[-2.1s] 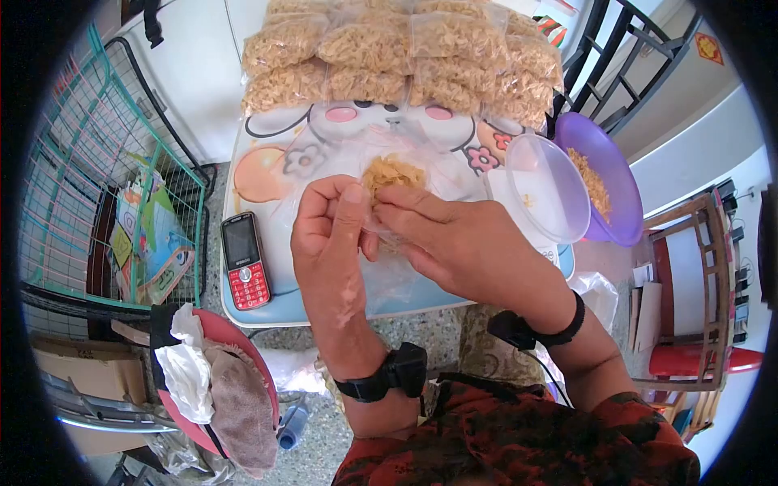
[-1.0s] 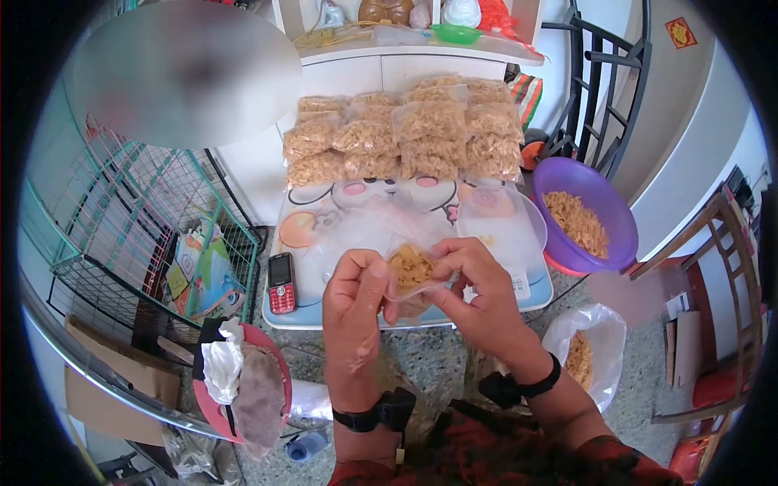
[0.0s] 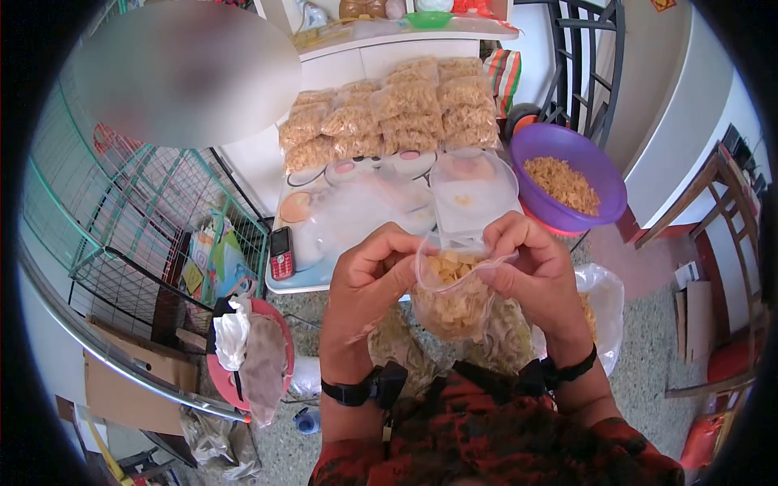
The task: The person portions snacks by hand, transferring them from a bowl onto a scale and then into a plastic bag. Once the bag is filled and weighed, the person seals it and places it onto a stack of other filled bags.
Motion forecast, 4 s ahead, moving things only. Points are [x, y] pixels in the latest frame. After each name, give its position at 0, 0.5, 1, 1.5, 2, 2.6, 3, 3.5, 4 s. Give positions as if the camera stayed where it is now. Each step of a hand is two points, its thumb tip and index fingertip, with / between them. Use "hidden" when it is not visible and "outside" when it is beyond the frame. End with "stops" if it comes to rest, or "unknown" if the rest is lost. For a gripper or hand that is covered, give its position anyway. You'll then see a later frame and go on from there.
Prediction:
clear zip bag of yellow snacks: [451, 292] [428, 279] [434, 284] [446, 294] [441, 274] [425, 275] [413, 267] [400, 277] [359, 206]
left hand: [423, 259]/[427, 247] [381, 228]/[393, 227] [400, 240]/[399, 227] [418, 253]/[416, 232] [404, 244]/[396, 194] [402, 233]/[405, 227] [383, 220]/[393, 206] [368, 225]/[371, 184] [311, 227]/[329, 197]
right hand: [484, 275]/[503, 262] [474, 283]/[472, 231] [450, 261]/[456, 247] [465, 261]/[469, 251] [481, 234]/[473, 236] [457, 246]/[452, 231] [422, 227]/[424, 223] [382, 245]/[372, 216] [399, 150]/[398, 155]

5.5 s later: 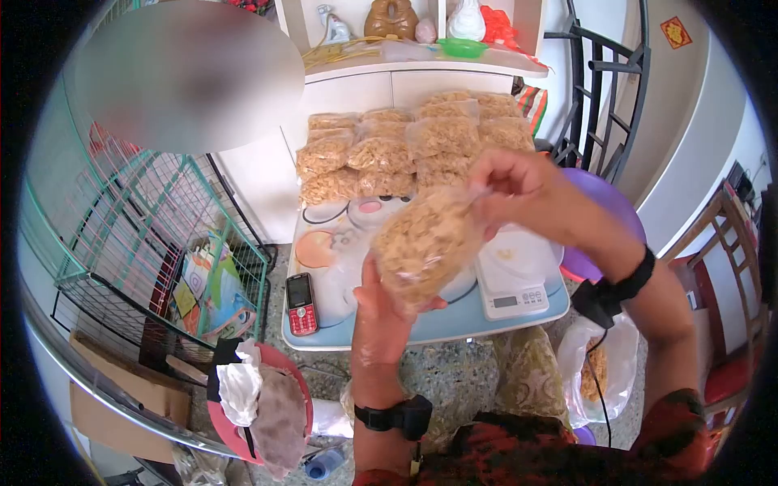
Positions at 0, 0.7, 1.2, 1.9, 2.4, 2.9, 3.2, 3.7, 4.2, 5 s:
clear zip bag of yellow snacks: [427, 245] [399, 88] [393, 88] [386, 106] [373, 107] stops
left hand: [353, 282]/[392, 238] [357, 265]/[372, 244] [351, 261]/[371, 241] [361, 264]/[370, 244] [360, 265]/[370, 243] [362, 264]/[371, 245] [362, 262]/[371, 244] [351, 255]/[368, 242] stops
right hand: [477, 209]/[478, 198] [398, 60]/[399, 57] [386, 72]/[388, 71] [368, 99]/[371, 85] [379, 115]/[366, 98] [384, 112]/[376, 100] [386, 114]/[376, 102] [379, 108]/[376, 95] [380, 119]/[380, 115] [389, 111]/[395, 109]

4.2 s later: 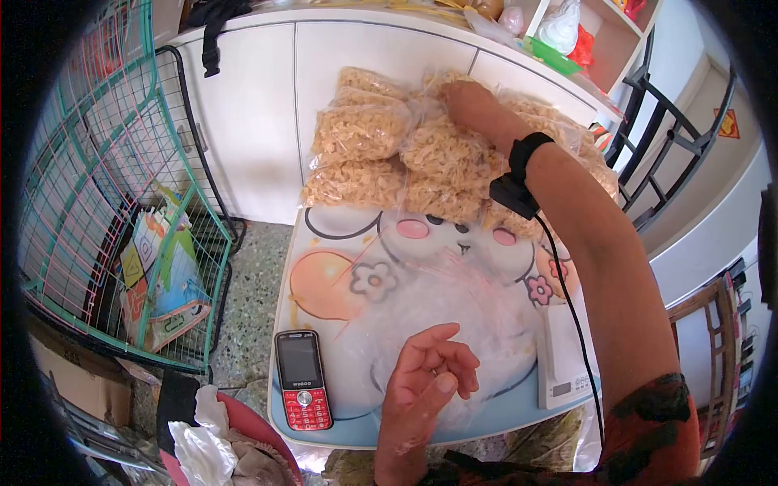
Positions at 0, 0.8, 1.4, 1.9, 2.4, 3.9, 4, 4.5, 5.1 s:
clear zip bag of yellow snacks: [442, 87] [447, 89] [463, 91] stops
left hand: [449, 377]/[452, 325] [447, 376]/[453, 327] [445, 378]/[449, 330] [454, 382]/[456, 334] [503, 376]/[490, 343] [516, 384]/[514, 372] [518, 384]/[515, 373] [525, 386]/[519, 385] [520, 382]/[516, 371]
right hand: [450, 104]/[449, 98] [473, 99]/[477, 99] [529, 54]/[524, 52] [683, 356]/[675, 343] [575, 459]/[567, 463] [553, 448]/[546, 455] [557, 447]/[548, 455] [567, 446]/[556, 455] [568, 447]/[557, 454]

